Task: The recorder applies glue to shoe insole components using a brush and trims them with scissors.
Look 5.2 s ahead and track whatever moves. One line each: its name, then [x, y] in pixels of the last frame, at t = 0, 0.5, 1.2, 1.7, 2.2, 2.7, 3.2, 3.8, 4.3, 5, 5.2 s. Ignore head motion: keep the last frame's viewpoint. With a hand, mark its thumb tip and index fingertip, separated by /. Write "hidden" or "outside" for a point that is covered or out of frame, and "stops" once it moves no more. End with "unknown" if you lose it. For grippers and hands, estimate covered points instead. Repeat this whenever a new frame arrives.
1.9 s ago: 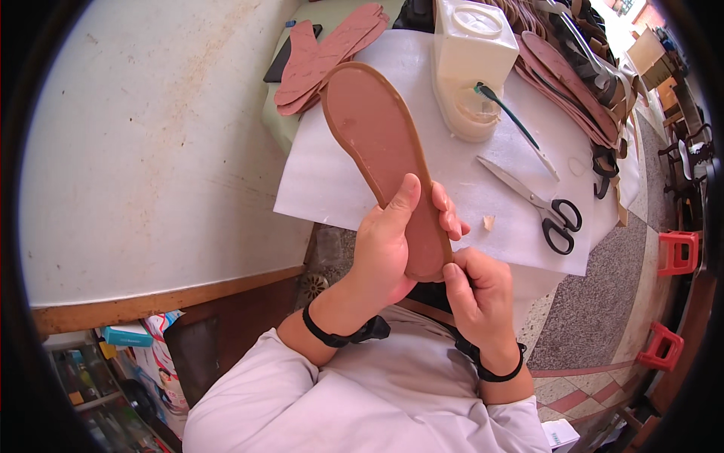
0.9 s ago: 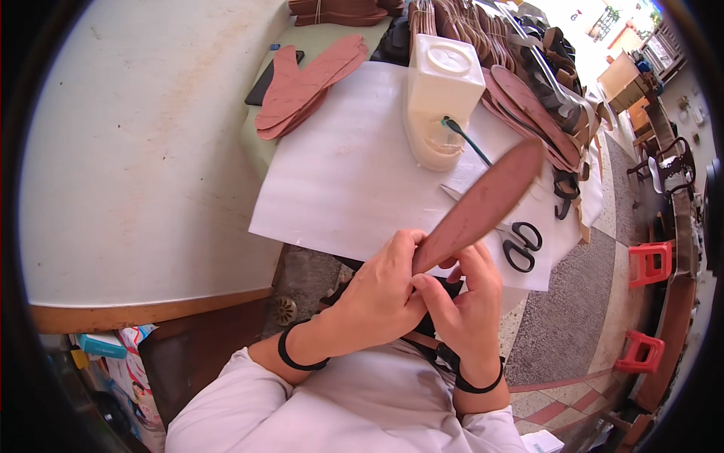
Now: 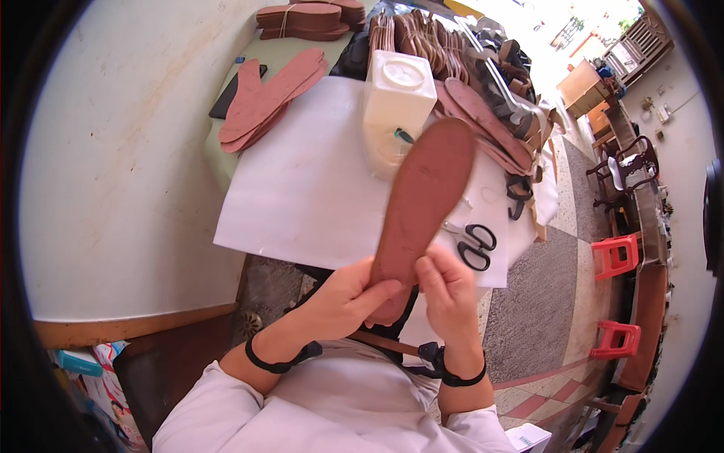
reddish insole with tan edge binding: [421, 215] [417, 168] [489, 124] [484, 116] stops
plain reddish-brown insole: hidden hidden [277, 95] [267, 95] [247, 110] [255, 107] [251, 99] [258, 98] [277, 98] [272, 95] [269, 95]
left hand: [395, 278]/[404, 278] [343, 234]/[349, 215] [241, 141]/[224, 126] [238, 132]/[224, 125] [196, 135]/[195, 133] [219, 134]/[211, 138] [217, 121]/[211, 125] [224, 118]/[224, 117] [241, 111]/[239, 107] [235, 112]/[225, 109] [233, 112]/[223, 110]
right hand: [415, 262]/[409, 260] [510, 219]/[500, 234] [537, 150]/[534, 160] [530, 164]/[541, 153] [485, 220]/[490, 208] [478, 223]/[483, 213] [480, 224]/[484, 217] [486, 234]/[488, 229] [486, 242]/[489, 236] [485, 248]/[488, 242] [483, 248]/[486, 242]

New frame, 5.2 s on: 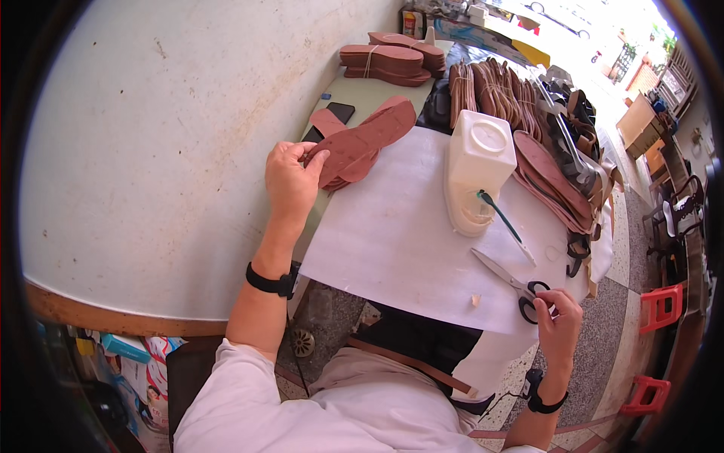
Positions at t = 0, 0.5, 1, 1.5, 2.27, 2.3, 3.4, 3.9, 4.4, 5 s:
plain reddish-brown insole: [360, 142] [364, 140] [368, 145] [378, 160] [390, 164] [394, 167] [483, 296] [471, 290] [468, 291] [464, 290]
plain reddish-brown insole: hidden hidden hidden [323, 143] [324, 140] [327, 137] [369, 188] [369, 183] [367, 178] [349, 145]
left hand: [324, 153]/[314, 150] [323, 155]/[315, 155] [323, 154]/[330, 161] [347, 198]/[356, 182] [346, 210]/[351, 174] [347, 210]/[350, 173] [354, 207]/[350, 161] [372, 213]/[361, 156] [378, 240]/[385, 215] [341, 199]/[337, 184]
right hand: [539, 302]/[543, 297] [538, 302]/[540, 297] [536, 304]/[539, 299] [413, 352]/[424, 287] [413, 184]/[390, 183] [417, 190]/[393, 187] [549, 347]/[519, 357] [526, 337]/[500, 344] [524, 337]/[498, 345] [516, 339]/[493, 347]

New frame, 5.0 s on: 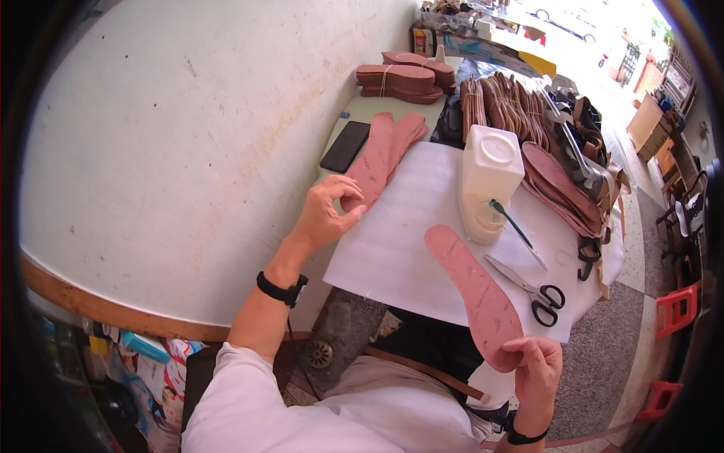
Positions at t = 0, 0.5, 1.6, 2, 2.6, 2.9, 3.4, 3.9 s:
plain reddish-brown insole: [478, 294] [478, 292] [480, 316] [421, 243] [437, 254] [450, 260] [480, 273] [482, 273]
black-handled scissors: [528, 290] [528, 290] [528, 290] [528, 290] [523, 290] [512, 292] stops
left hand: [363, 212]/[359, 197] [370, 197]/[357, 168] [441, 306]/[441, 299] [365, 262]/[370, 248] [386, 270]/[396, 255] [402, 264]/[407, 256] [438, 271]/[443, 266] [443, 271]/[443, 266]
right hand: [529, 340]/[507, 348] [527, 338]/[507, 348] [537, 334]/[533, 340] [556, 311]/[562, 294] [556, 315]/[560, 294] [541, 312]/[545, 296] [568, 265]/[570, 253] [536, 258]/[542, 251]

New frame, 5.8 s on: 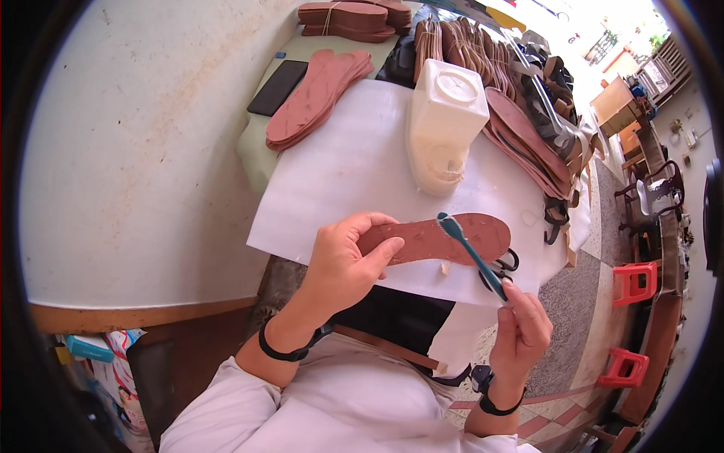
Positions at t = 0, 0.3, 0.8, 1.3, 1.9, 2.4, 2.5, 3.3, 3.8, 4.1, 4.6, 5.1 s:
plain reddish-brown insole: [433, 239] [432, 244] [429, 250] [429, 254] [413, 255] [397, 236] [385, 230] [370, 243] [377, 242] [378, 242] [383, 240] [418, 239]
teal toothbrush: [475, 258] [455, 263] [464, 262] [455, 266] [487, 261] [507, 255] [510, 250] [483, 175] [488, 182] [486, 191] [485, 190] [445, 256]
left hand: [399, 241]/[395, 229] [397, 246]/[392, 232] [394, 250]/[391, 236] [392, 252]/[388, 239] [375, 251]/[374, 239] [343, 234]/[343, 223] [333, 228]/[332, 218] [317, 241]/[314, 231] [325, 240]/[323, 229] [327, 241]/[326, 231] [335, 240]/[333, 227] [382, 245]/[376, 230]
right hand: [502, 305]/[508, 282] [485, 306]/[490, 284] [493, 303]/[497, 282] [490, 304]/[492, 284] [513, 300]/[518, 280] [524, 297]/[530, 278] [529, 296]/[534, 278] [509, 198]/[506, 185] [519, 209]/[516, 201] [517, 216]/[514, 212] [520, 218]/[517, 210] [480, 303]/[485, 282]

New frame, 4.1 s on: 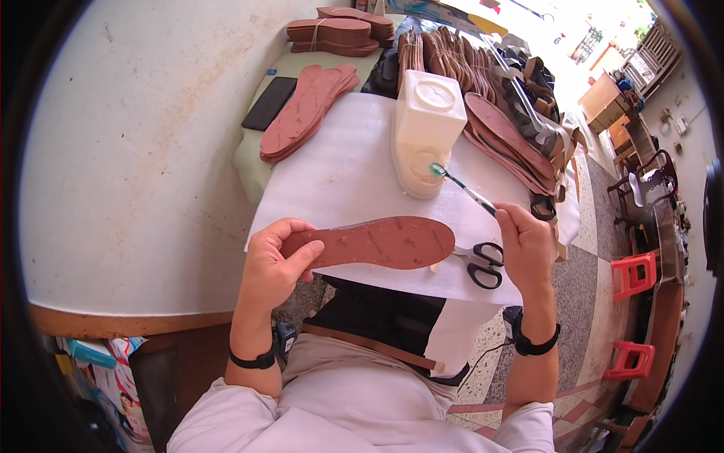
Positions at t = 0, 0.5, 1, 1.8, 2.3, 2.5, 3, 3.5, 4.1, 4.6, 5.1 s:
plain reddish-brown insole: [368, 243] [372, 242] [405, 239] [401, 250] [393, 252] [391, 248] [387, 236] [381, 222] [389, 220] [392, 213] [406, 215]
teal toothbrush: [467, 190] [466, 188] [432, 252] [440, 255] [471, 249] [482, 249] [494, 251] [490, 257] [489, 260] [464, 269] [450, 270]
left hand: [319, 245]/[318, 235] [327, 243]/[325, 231] [370, 246]/[365, 232] [362, 252]/[358, 241] [345, 252]/[342, 240] [336, 249]/[333, 235] [323, 237]/[322, 225] [319, 229]/[318, 219] [326, 228]/[328, 222] [332, 227]/[334, 222] [346, 232]/[353, 224]
right hand: [501, 212]/[498, 209] [503, 214]/[500, 207] [469, 296]/[472, 275] [475, 295]/[477, 276] [501, 292]/[504, 274] [509, 292]/[512, 274] [513, 297]/[519, 278] [507, 303]/[515, 284] [502, 310]/[510, 291] [480, 315]/[488, 296] [468, 318]/[475, 298]

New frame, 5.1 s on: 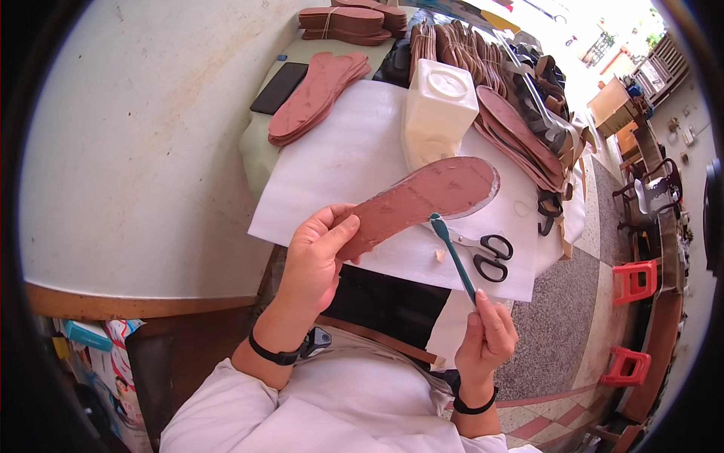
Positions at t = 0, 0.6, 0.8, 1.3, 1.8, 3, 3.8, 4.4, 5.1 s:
plain reddish-brown insole: [414, 202] [422, 200] [421, 198] [421, 204] [421, 198] [297, 164] [309, 163] [314, 164] [329, 166]
teal toothbrush: [456, 260] [427, 271] [417, 280] [436, 276] [438, 271] [465, 167] [467, 184] [466, 189] [497, 193]
left hand: [353, 216]/[360, 209] [360, 216]/[375, 206] [359, 220]/[375, 212] [366, 226]/[384, 220] [363, 222]/[378, 211] [322, 220]/[316, 203] [330, 216]/[322, 202] [333, 218]/[327, 204] [343, 213]/[340, 201]
right hand: [472, 310]/[481, 290] [451, 319]/[457, 299] [444, 325]/[449, 306] [465, 316]/[469, 300] [469, 315]/[473, 297] [493, 188]/[491, 176] [495, 218]/[495, 208] [491, 223]/[491, 213] [521, 248]/[518, 230]

